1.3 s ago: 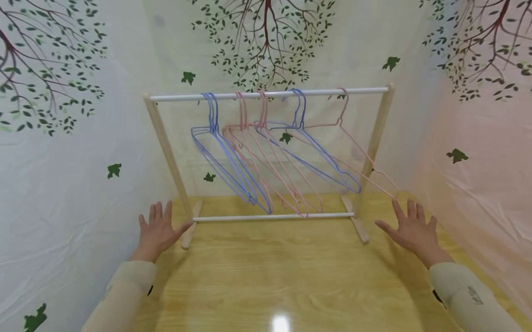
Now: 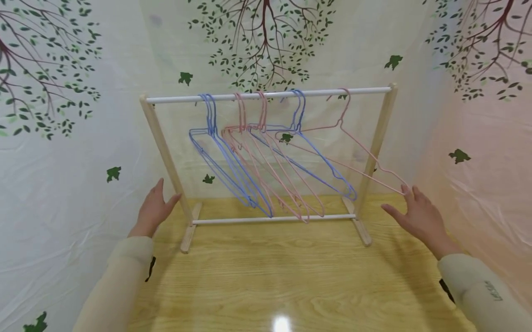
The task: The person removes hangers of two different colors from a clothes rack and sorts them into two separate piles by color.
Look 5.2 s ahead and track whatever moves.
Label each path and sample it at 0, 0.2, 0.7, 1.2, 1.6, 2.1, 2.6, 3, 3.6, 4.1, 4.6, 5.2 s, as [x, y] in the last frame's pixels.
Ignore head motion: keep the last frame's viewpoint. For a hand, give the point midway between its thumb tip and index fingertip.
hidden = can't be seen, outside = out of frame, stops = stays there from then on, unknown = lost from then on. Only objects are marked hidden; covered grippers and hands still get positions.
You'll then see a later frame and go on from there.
pink wire hanger: [341, 146] [341, 146] [341, 146] [341, 146] [341, 146] [340, 148] [342, 147] [346, 144] [356, 139] [371, 161] [381, 192] [360, 236]
left hand: [172, 186] [171, 180] [174, 173] stops
right hand: [394, 195] [397, 194] [402, 187] [394, 171] [379, 157] [367, 156] [366, 159] [371, 154] [383, 155] [404, 178] [413, 213] [396, 252]

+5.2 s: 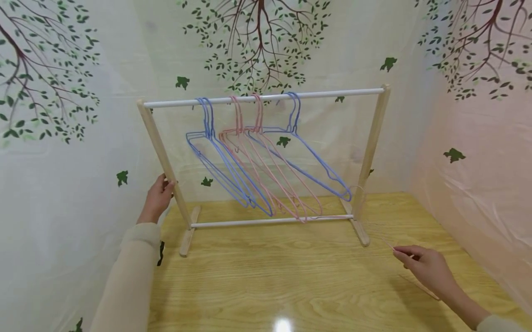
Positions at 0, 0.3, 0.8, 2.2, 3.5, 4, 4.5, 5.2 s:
pink wire hanger: [358, 237] [352, 248] [354, 262] [339, 273] stops
right hand: [395, 251] [389, 263] [383, 274] [376, 250] [347, 170] [331, 157] [318, 157] [313, 161]

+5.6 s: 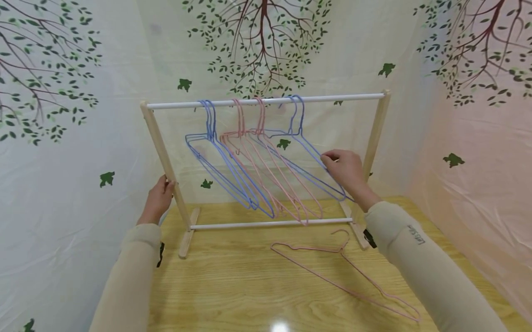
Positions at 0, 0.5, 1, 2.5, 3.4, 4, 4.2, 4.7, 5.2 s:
blue wire hanger: [306, 158] [320, 153] [340, 155] [372, 228] [336, 268] [304, 273] [289, 275] [255, 281] [238, 282]
right hand: [323, 156] [336, 153] [361, 159] [401, 241] [373, 283] [344, 284] [328, 284] [288, 287] [266, 284]

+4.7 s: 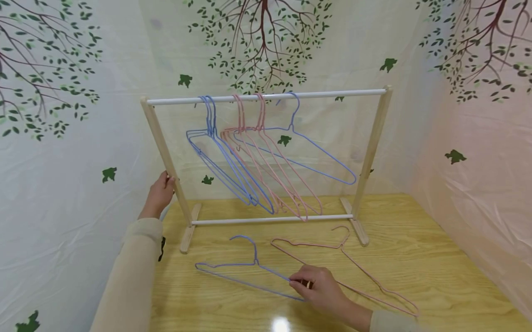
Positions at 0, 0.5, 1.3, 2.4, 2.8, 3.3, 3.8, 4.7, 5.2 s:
blue wire hanger: [256, 278] [239, 278] stops
right hand: [289, 283] [267, 280] [266, 268] [327, 231] [355, 194] [351, 157] [337, 155] [323, 153] [327, 149]

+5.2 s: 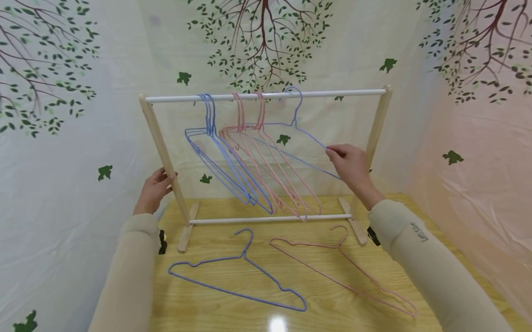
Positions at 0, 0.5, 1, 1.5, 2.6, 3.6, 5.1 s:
blue wire hanger: [295, 144] [302, 139] [315, 144] [327, 164] [335, 219] [334, 250] [263, 276]
right hand: [327, 149] [336, 146] [349, 152] [363, 173] [369, 234] [380, 267] [308, 284]

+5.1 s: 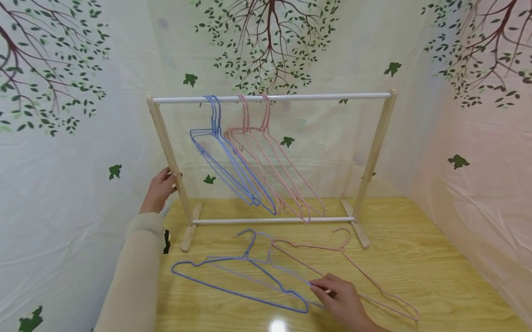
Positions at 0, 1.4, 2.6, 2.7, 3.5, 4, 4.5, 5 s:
blue wire hanger: [265, 277] [241, 275] stops
pink wire hanger: [277, 162] [277, 162] [277, 162] [277, 162] [277, 162] [277, 162] [284, 156] [297, 150]
right hand: [311, 286] [271, 274] [285, 245] [290, 235] [304, 169] [295, 173] [306, 164] [322, 164]

